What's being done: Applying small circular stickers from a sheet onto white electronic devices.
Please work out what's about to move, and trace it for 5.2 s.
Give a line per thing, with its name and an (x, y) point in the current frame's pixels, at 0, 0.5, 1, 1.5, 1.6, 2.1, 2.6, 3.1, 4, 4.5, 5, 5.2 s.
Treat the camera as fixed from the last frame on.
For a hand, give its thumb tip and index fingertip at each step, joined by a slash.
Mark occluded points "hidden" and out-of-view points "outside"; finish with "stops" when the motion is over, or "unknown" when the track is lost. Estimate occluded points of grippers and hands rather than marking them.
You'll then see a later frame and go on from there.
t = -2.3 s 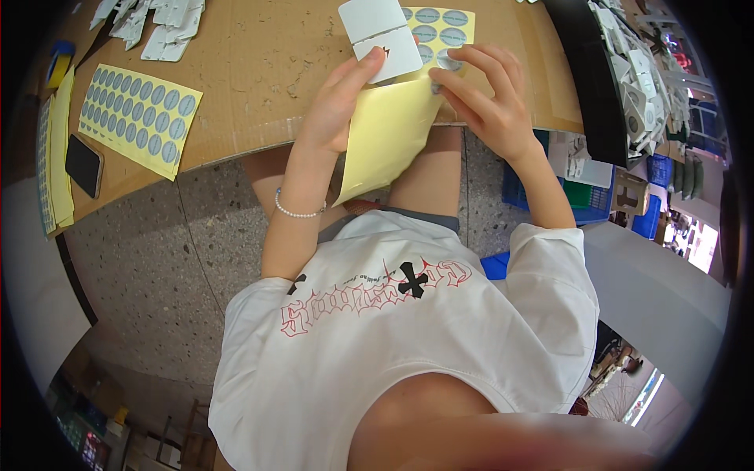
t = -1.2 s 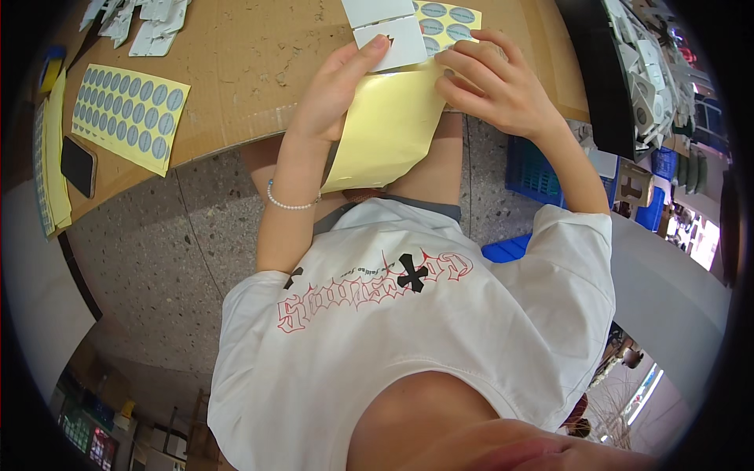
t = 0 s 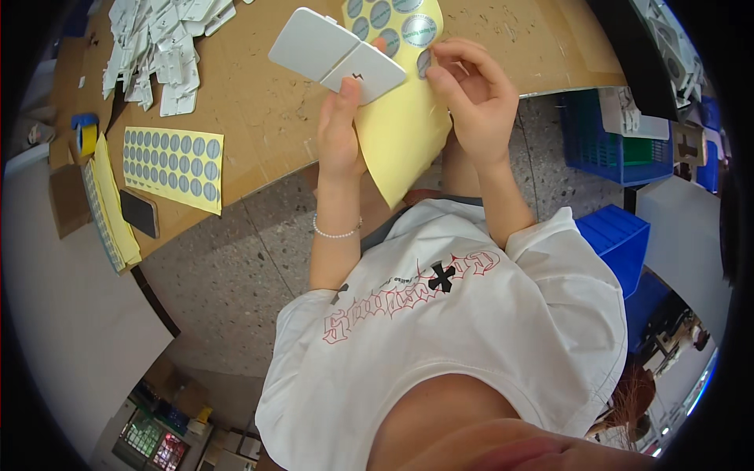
yellow sheet of round stickers: (401, 100) (418, 90) (459, 103) (476, 133) (474, 133) (477, 127) (476, 127) (423, 116) (416, 109) (411, 117) stops
white two-panel device: (338, 57) (360, 87) (415, 145) (402, 120) (401, 116) (418, 120) (416, 115) (390, 47) (375, 61) stops
round gray sticker: (425, 64) (453, 80) (504, 118) (498, 121) (496, 124) (497, 131) (494, 128) (495, 61) (369, 39) (365, 45) stops
left hand: (338, 78)/(366, 45) (365, 113)/(376, 74) (407, 196)/(436, 121) (404, 149)/(405, 100) (402, 148)/(400, 98) (395, 166)/(437, 111) (396, 157)/(436, 101) (394, 67)/(405, 58) (376, 80)/(392, 72) (376, 84)/(391, 75) unknown
right hand: (431, 75)/(437, 46) (459, 89)/(469, 66) (503, 113)/(518, 98) (503, 120)/(514, 100) (501, 122)/(511, 103) (497, 125)/(512, 108) (498, 127)/(517, 119) (516, 40)/(499, 41) (380, 25)/(386, 30) (375, 31)/(383, 34) stops

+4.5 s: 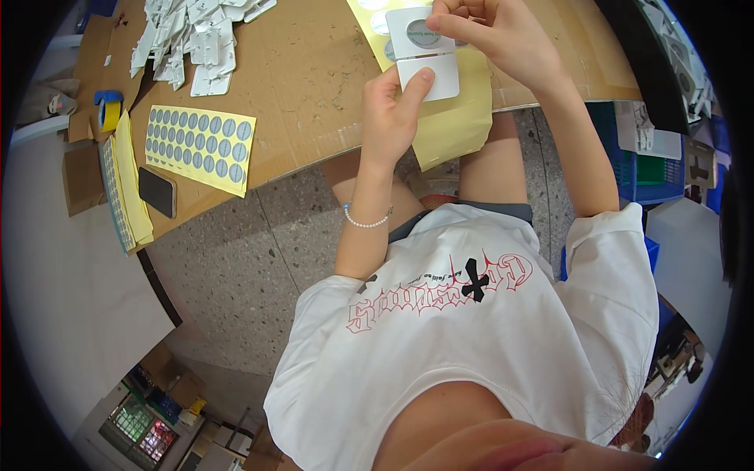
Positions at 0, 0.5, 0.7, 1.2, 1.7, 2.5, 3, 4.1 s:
yellow sheet of round stickers: (454, 102) (453, 104) (452, 104) (456, 96) (440, 78) (469, 59) (455, 66) (409, 91)
white two-panel device: (423, 54) (422, 55) (422, 55) (421, 51) (482, 31) hidden hidden hidden
white two-panel device: hidden hidden hidden hidden hidden hidden outside (352, 49)
round gray sticker: (423, 33) (425, 33) (421, 32) (420, 29) (484, 5) hidden hidden hidden
round gray sticker: hidden hidden hidden hidden (426, 68) (422, 55) (411, 55) hidden
right hand: (433, 22)/(438, 26) (434, 21)/(442, 22) (430, 22)/(439, 21) (426, 9)/(439, 4) outside unknown

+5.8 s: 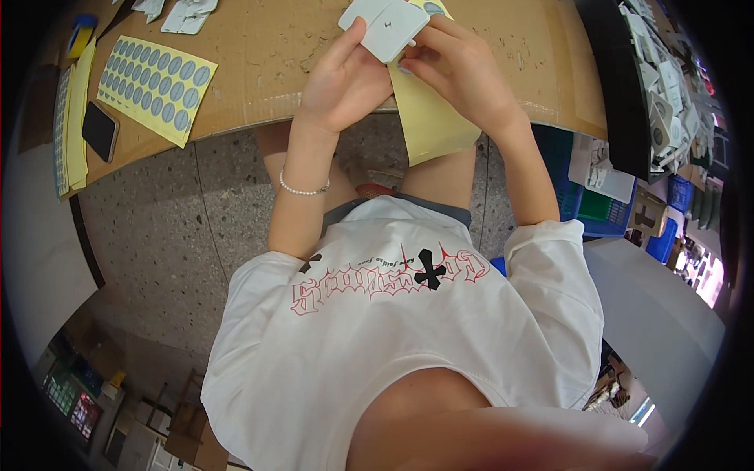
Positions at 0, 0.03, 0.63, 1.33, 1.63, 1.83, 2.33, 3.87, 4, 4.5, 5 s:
yellow sheet of round stickers: (424, 100) (424, 101) (433, 107) (449, 109) (464, 134) (458, 135) (453, 138) (451, 115) (476, 74) (482, 88) (458, 59)
white two-panel device: (384, 24) (385, 25) (397, 31) (422, 58) (432, 86) (430, 90) (426, 91) (507, 64) (621, 30) hidden hidden
round gray sticker: (405, 65) (406, 66) (414, 71) (499, 62) (451, 59) (441, 67) (434, 70) (528, 48) hidden hidden hidden
round gray sticker: hidden hidden hidden hidden hidden hidden hidden hidden (479, 63) (489, 23) (463, 25)
round gray sticker: hidden hidden hidden hidden hidden hidden hidden hidden (510, 72) (522, 38) (497, 34)
left hand: (360, 17)/(403, 3) (361, 16)/(403, 3) (366, 24)/(408, 17) (408, 43)/(435, 50) (424, 76)/(437, 89) (423, 80)/(432, 98) (410, 68)/(423, 101) (430, 56)/(452, 68) (448, 72)/(464, 57) (461, 50)/(473, 23) (452, 61)/(467, 19)
right hand: (410, 63)/(411, 46) (410, 63)/(412, 45) (421, 62)/(407, 32) (501, 64)/(498, 48) (461, 43)/(462, 45) (454, 48)/(456, 50) (447, 54)/(452, 55) (533, 32)/(507, 35) (653, 31)/(640, 19) unknown

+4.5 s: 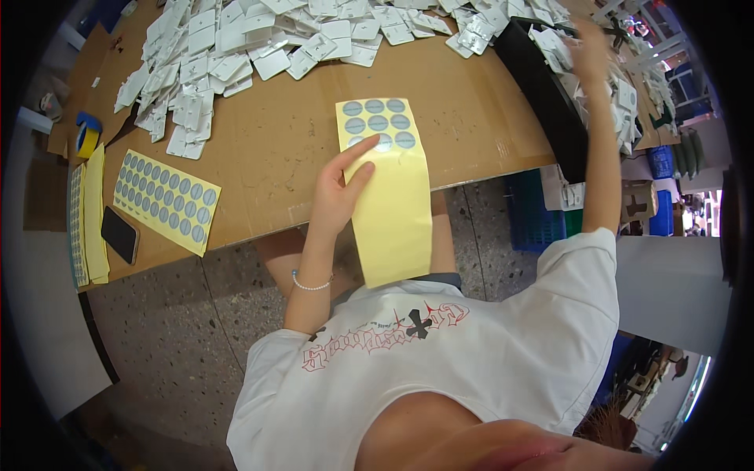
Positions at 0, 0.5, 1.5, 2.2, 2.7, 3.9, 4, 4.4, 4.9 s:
yellow sheet of round stickers: (389, 186) (371, 173) (380, 202) (384, 192) (391, 201) (388, 209) (387, 209) (390, 207) (395, 181)
white two-panel device: hidden (456, 42) (346, 171) (352, 164) (364, 178) (367, 182) (367, 182) (363, 182) (444, 139)
round gray sticker: (382, 141) (368, 149) (385, 169) (376, 169) (368, 168) (360, 174) (361, 174) (362, 166) (452, 126)
round gray sticker: (405, 140) (390, 146) (402, 173) (406, 173) (406, 196) (404, 204) (404, 205) (407, 199) (416, 172)
left hand: (369, 168)/(373, 144) (367, 175)/(369, 142) (351, 182)/(368, 158) (355, 172)/(372, 152) (364, 187)/(378, 179) unknown
right hand: (563, 37)/(565, 19) (468, 40)/(474, 23) (394, 171)/(392, 161) (400, 171)/(401, 165) (372, 161)/(378, 157) (366, 164)/(372, 162) (367, 164)/(373, 161) (358, 166)/(361, 150) (464, 111)/(457, 111)

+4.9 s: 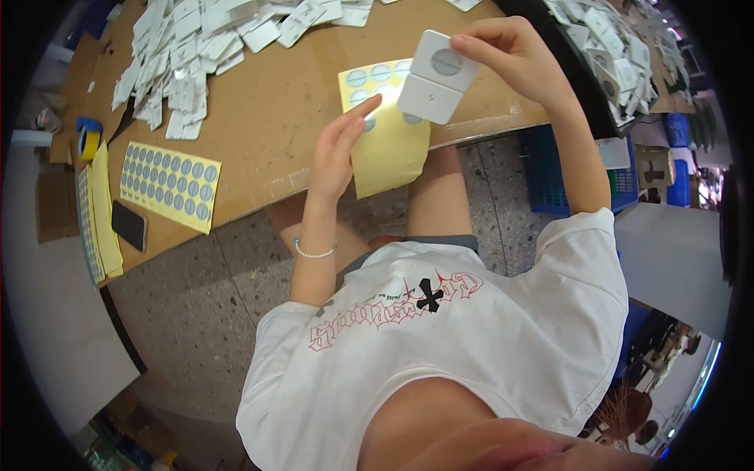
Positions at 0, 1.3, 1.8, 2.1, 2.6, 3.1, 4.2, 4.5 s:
yellow sheet of round stickers: (389, 127) (388, 103) (373, 93) (375, 110) (375, 119) (349, 108) (365, 129) (363, 127)
white two-panel device: hidden outside (336, 104) (338, 115) (353, 131) (362, 138) (338, 128) (337, 123)
round gray sticker: (412, 117) (414, 94) (398, 93) (390, 108) (382, 108) (382, 104) (374, 123) (371, 119)
left hand: (360, 120)/(375, 99) (369, 110)/(382, 87) (318, 103)/(359, 90) (318, 110)/(344, 97) (333, 123)/(358, 109) (347, 136)/(366, 128) (314, 121)/(344, 103) (314, 118)/(341, 101)
right hand: (457, 45)/(452, 48) outside (361, 131)/(356, 121) (395, 113)/(393, 97) (388, 107)/(384, 96) (387, 106)/(381, 93) (378, 121)/(372, 116) (376, 118)/(374, 113)

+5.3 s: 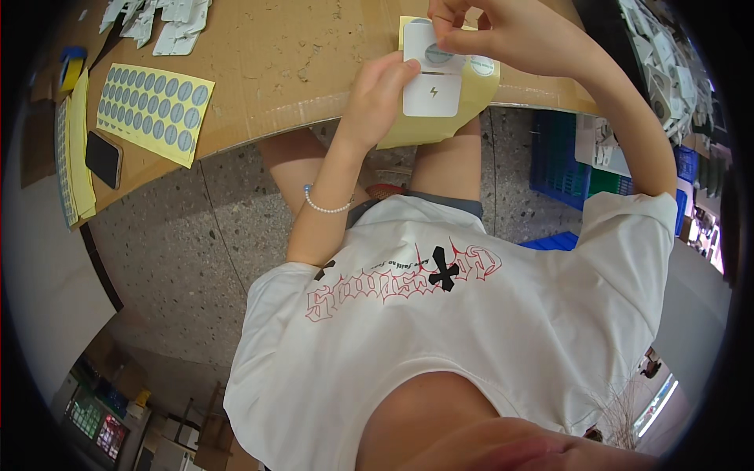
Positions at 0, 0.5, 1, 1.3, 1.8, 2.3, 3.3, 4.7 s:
yellow sheet of round stickers: (467, 88) (465, 89) (468, 91) (468, 93) (468, 95) (478, 93) (533, 76) (454, 59)
left hand: (408, 60)/(425, 71) (410, 63)/(428, 74) (413, 65)/(430, 73) (413, 65)/(429, 73) (417, 68)/(434, 74) (419, 59)/(438, 69) (497, 43)/(516, 47) (429, 37)/(438, 15)

